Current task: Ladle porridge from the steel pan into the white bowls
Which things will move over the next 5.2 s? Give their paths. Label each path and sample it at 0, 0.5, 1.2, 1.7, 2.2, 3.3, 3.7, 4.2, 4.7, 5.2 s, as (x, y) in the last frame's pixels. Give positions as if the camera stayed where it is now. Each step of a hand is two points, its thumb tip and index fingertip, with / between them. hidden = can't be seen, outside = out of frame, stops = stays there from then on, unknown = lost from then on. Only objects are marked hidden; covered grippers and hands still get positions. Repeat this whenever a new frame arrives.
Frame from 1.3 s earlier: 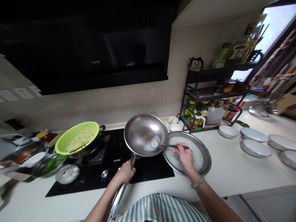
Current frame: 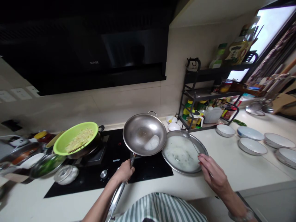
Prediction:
steel ladle: (197, 150) (167, 142) (168, 145) (188, 147) (192, 149) (166, 143) (168, 143) (165, 141) (167, 144) (173, 148)
right hand: (201, 164)/(197, 160) (173, 146)/(170, 145) (177, 142)/(178, 144) (200, 146)/(200, 147) (200, 161)/(194, 157) (173, 151)/(169, 149) (174, 149)/(170, 147) (172, 148)/(168, 146) (175, 150)/(171, 149) (184, 145)/(185, 147)

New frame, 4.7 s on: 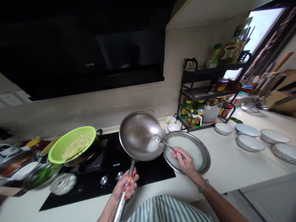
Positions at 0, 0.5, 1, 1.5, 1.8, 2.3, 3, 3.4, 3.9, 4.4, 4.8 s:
long-handled steel wok: (142, 137) (145, 137) (146, 138) (151, 134) (158, 132) (173, 131) (176, 132) (175, 132) (172, 131) (172, 132) (170, 130)
steel ladle: (168, 146) (175, 149) (195, 150) (198, 152) (193, 148) (188, 144) (191, 151) (189, 157) (185, 156) (178, 153) (196, 153)
left hand: (133, 175)/(133, 173) (134, 175)/(136, 175) (135, 176)/(136, 175) (140, 173)/(139, 172) (148, 171)/(144, 169) (159, 176)/(156, 170) (158, 177)/(155, 170) (157, 176)/(155, 170) (156, 176)/(154, 170) (157, 175)/(154, 170) (155, 174)/(153, 168)
right hand: (177, 152)/(172, 150) (186, 146)/(186, 148) (210, 150)/(209, 152) (208, 169)/(203, 163) (205, 159)/(200, 155) (197, 160)/(190, 155) (208, 175)/(194, 169) (203, 182)/(190, 176) (200, 182)/(188, 175) (190, 177)/(180, 171) (207, 174)/(199, 167)

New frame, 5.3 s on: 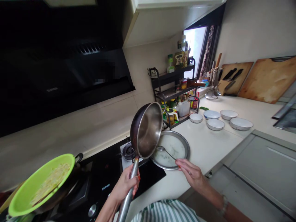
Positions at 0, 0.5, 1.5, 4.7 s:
long-handled steel wok: (147, 132) (140, 134) (121, 149) (120, 148)
steel ladle: (171, 155) (173, 150) (175, 144) (176, 159)
left hand: (141, 178)/(138, 174) (136, 174)/(133, 175) (110, 184)/(108, 181) unknown
right hand: (182, 166)/(174, 163) (184, 158)/(178, 157) (187, 152)/(182, 151) (191, 169)/(182, 168)

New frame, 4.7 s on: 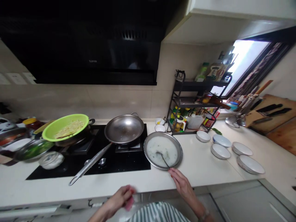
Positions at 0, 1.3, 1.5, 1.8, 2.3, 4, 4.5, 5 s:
steel ladle: (165, 161) (176, 159) (175, 157) (175, 160) (175, 159) (198, 161) stops
round steel porridge pan: (163, 150) (165, 151) (164, 150) (163, 149) (163, 150) (188, 154) stops
right hand: (173, 176)/(167, 171) (185, 174)/(179, 168) (183, 173)/(177, 167) (180, 173)/(175, 167) (181, 174)/(175, 167) (211, 179)/(204, 173) unknown

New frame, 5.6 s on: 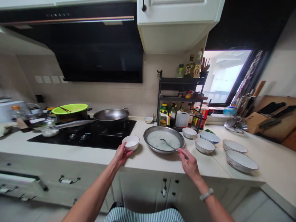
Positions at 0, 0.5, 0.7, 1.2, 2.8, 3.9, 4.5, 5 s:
steel ladle: (170, 146) (170, 147) (170, 145) (174, 149) (173, 146) (166, 141) (167, 144) (170, 141)
left hand: (127, 143)/(128, 142) (129, 144)/(127, 148) (128, 145)/(127, 148) (128, 146)/(126, 149) (125, 145)/(126, 146) stops
right hand: (180, 152)/(175, 150) (179, 151)/(175, 149) (178, 149)/(176, 148) (181, 148)/(180, 149) (180, 147)/(179, 144) (171, 141)/(170, 141) (172, 140)/(173, 142) (175, 139)/(176, 141)

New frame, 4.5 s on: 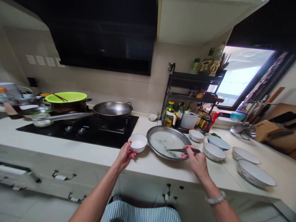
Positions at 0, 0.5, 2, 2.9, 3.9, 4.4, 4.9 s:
steel ladle: (178, 150) (182, 146) (178, 147) (178, 148) (185, 149) (186, 146) (179, 139)
right hand: (185, 146)/(184, 148) (190, 146)/(188, 147) (190, 157)/(179, 157) (184, 147)/(182, 147) (198, 145)/(193, 148) (200, 143)/(196, 145) (193, 136)/(190, 138)

